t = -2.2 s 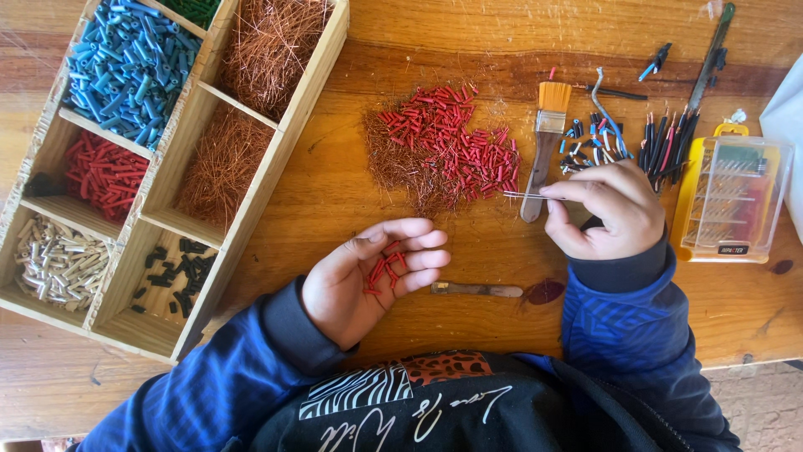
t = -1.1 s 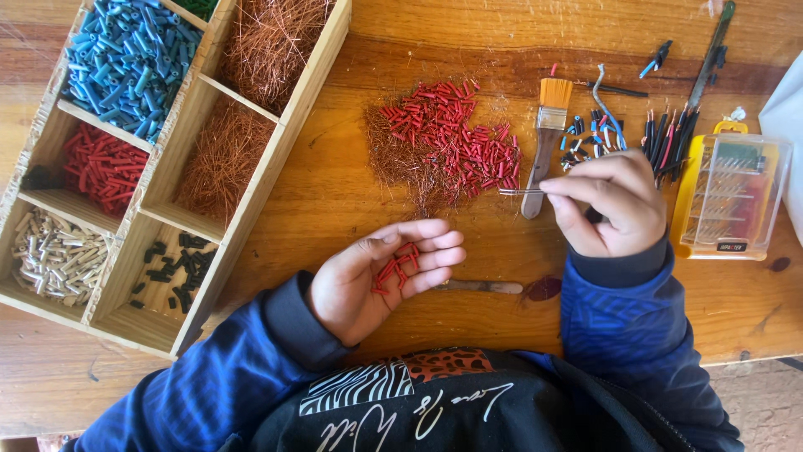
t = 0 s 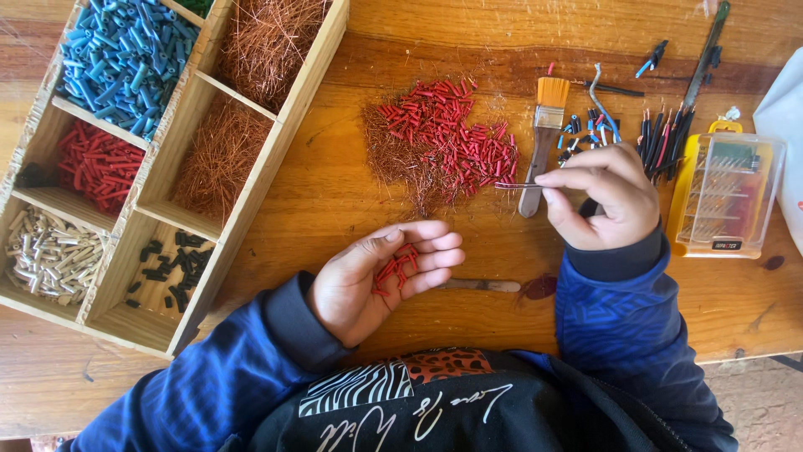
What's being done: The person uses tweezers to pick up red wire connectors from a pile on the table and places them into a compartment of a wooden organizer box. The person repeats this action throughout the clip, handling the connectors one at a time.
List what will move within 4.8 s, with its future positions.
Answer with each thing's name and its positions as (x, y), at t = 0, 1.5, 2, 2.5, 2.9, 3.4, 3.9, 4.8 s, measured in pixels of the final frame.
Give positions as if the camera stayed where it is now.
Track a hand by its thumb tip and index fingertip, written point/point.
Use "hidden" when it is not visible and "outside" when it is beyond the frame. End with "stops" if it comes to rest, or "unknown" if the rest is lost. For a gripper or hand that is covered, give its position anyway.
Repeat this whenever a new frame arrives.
metal tweezers: (529, 186) (510, 197) (523, 196) (504, 216) (510, 197) (512, 196) (525, 206) (504, 201)
right hand: (547, 179)/(543, 178) (518, 195)/(514, 186) (533, 193)/(537, 190) (517, 213)/(518, 208) (517, 194)/(513, 189) (521, 190)/(521, 187) (540, 201)/(544, 195) (507, 199)/(508, 188)

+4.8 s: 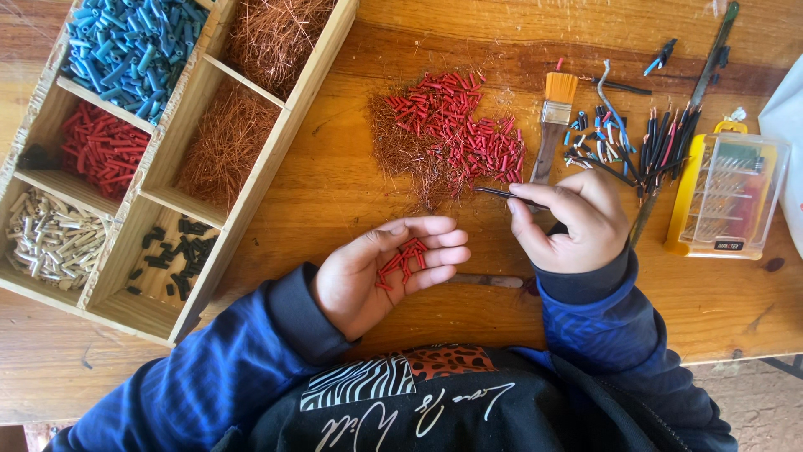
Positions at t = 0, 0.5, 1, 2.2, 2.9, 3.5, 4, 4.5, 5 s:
metal tweezers: (512, 196) (521, 188) (542, 209) (501, 202) (533, 229) (491, 191) (489, 191) (497, 200) (507, 182)
small red wire piece: hidden (487, 183) (512, 214) hidden hidden hidden hidden hidden hidden
right hand: (515, 194)/(517, 183) (532, 185)/(535, 180) (555, 207)/(562, 200) (518, 195)/(508, 193) (549, 222)/(541, 217) (509, 188)/(501, 183) (507, 187)/(501, 183) (515, 196)/(510, 190) (522, 178)/(514, 173)

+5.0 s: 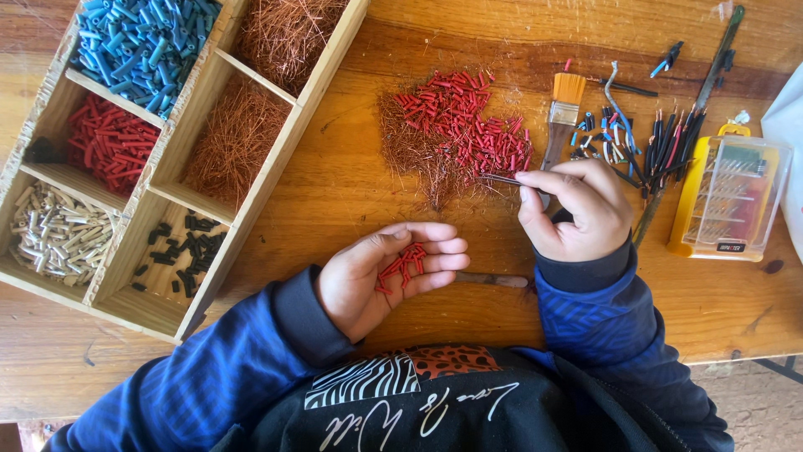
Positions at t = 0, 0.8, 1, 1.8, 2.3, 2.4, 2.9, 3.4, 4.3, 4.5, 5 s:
metal tweezers: (514, 182) (513, 178) (522, 179) (522, 216) (514, 183) (509, 184) (507, 191) (506, 188) (508, 198) (483, 232) (511, 184)
left hand: (408, 234)/(451, 231) (406, 234)/(451, 233) (406, 234)/(451, 233) (406, 233)/(451, 228) (406, 233)/(452, 232) (408, 234)/(452, 232) (407, 233)/(452, 232) (408, 231)/(453, 231) (407, 231)/(452, 223) (409, 224)/(456, 212) (408, 227)/(456, 223)
right hand: (529, 178)/(521, 173) (531, 177)/(525, 170) (537, 178)/(531, 170) (541, 206)/(539, 207) (530, 181)/(527, 176) (526, 184)/(521, 177) (524, 184)/(517, 182) (521, 189)/(516, 185) (528, 199)/(522, 194) (500, 226)/(497, 220) (525, 182)/(523, 178)

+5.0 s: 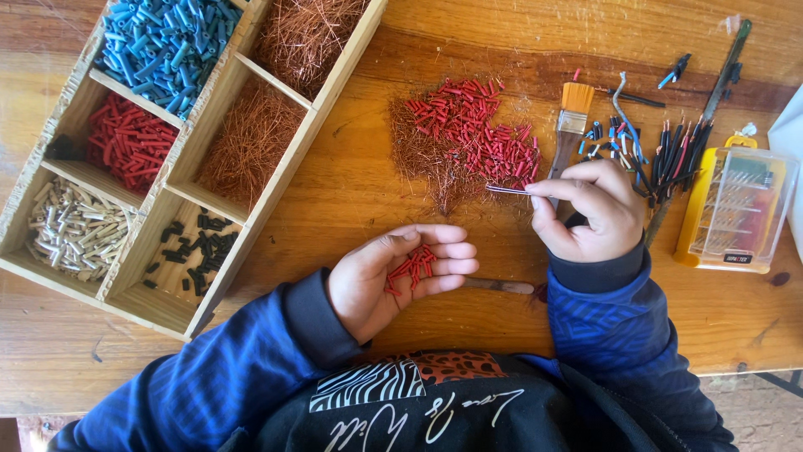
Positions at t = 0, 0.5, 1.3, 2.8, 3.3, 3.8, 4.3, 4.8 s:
metal tweezers: (519, 192) (520, 193) (517, 194) (551, 217) (647, 188) (643, 183) (576, 195) (526, 262)
handful of red wire pieces: (410, 267) (414, 269) (412, 269) (411, 270) (413, 267) (420, 269) (420, 268) (451, 261)
left hand: (417, 233)/(464, 230) (420, 235)/(466, 235) (420, 235)/(465, 236) (418, 236)/(462, 236) (416, 237)/(460, 240) (418, 237)/(459, 241) (418, 236)/(460, 244) (453, 230)/(500, 227)
right hand: (534, 191)/(532, 187) (533, 192)/(530, 188) (532, 193)/(525, 190) (566, 215)/(564, 208) (634, 177)/(632, 176) (643, 179)/(645, 175) (587, 192)/(586, 188) (548, 254)/(548, 245)

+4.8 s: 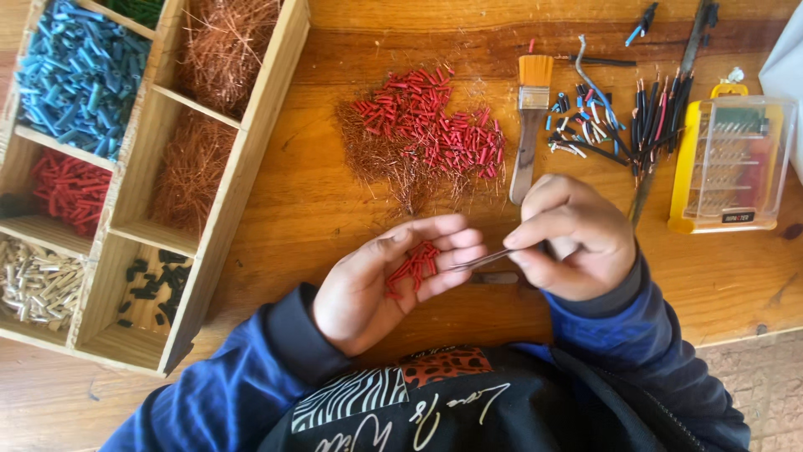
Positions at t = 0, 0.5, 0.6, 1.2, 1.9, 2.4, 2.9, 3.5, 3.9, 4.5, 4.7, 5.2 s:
metal tweezers: (489, 257) (543, 165) (541, 166) (531, 216) (553, 183) (549, 183) (548, 179) (521, 232) (492, 249) (544, 151) (536, 154) (554, 165)
handful of red wire pieces: (413, 266) (397, 266) stops
small red wire piece: hidden hidden hidden hidden hidden hidden (502, 151) (499, 247) (469, 267) hidden hidden hidden
left hand: (408, 235)/(461, 223) (388, 236)/(437, 222) (387, 237)/(436, 223) (390, 235)/(441, 222) (386, 240)/(432, 226) (386, 242)/(433, 230) (386, 243)/(433, 230) (396, 241)/(444, 233) stops
right hand: (511, 246)/(508, 238) (552, 162)/(556, 153) (549, 164)/(552, 155) (542, 211)/(552, 204) (552, 174)/(543, 168) (548, 175)/(541, 170) (540, 175)/(537, 163) (527, 223)/(519, 222) (501, 236)/(495, 233) (558, 152)/(555, 139) (546, 154)/(542, 144) (558, 162)/(555, 157)

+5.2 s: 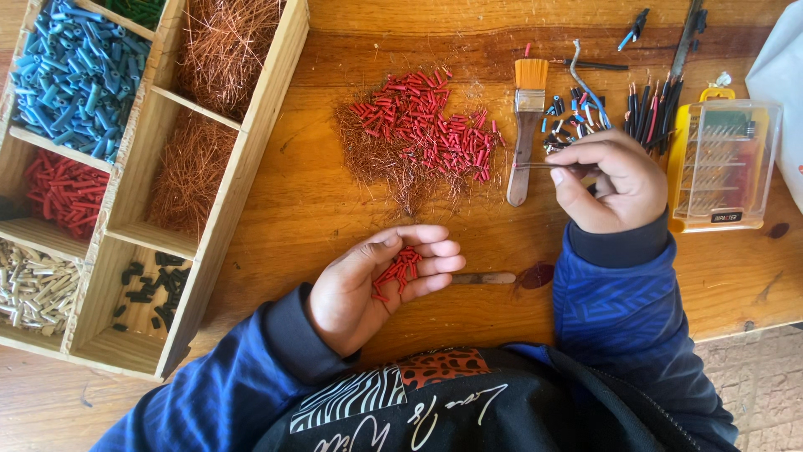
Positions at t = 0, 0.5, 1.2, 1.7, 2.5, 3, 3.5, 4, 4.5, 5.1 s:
metal tweezers: (552, 166) (524, 169) (507, 178) (512, 208) (534, 148) (547, 147) (606, 131) (551, 136) (529, 137) (533, 137)
small red wire piece: hidden (484, 173) (481, 178) (481, 215) hidden hidden hidden hidden hidden hidden
right hand: (555, 163)/(553, 158) (534, 167)/(523, 160) (521, 172)/(512, 169) (523, 203)/(515, 194) (544, 148)/(541, 136) (561, 142)/(555, 134) (619, 137)/(617, 122) (560, 140)/(555, 127) (535, 139)/(535, 129) (543, 140)/(538, 128)

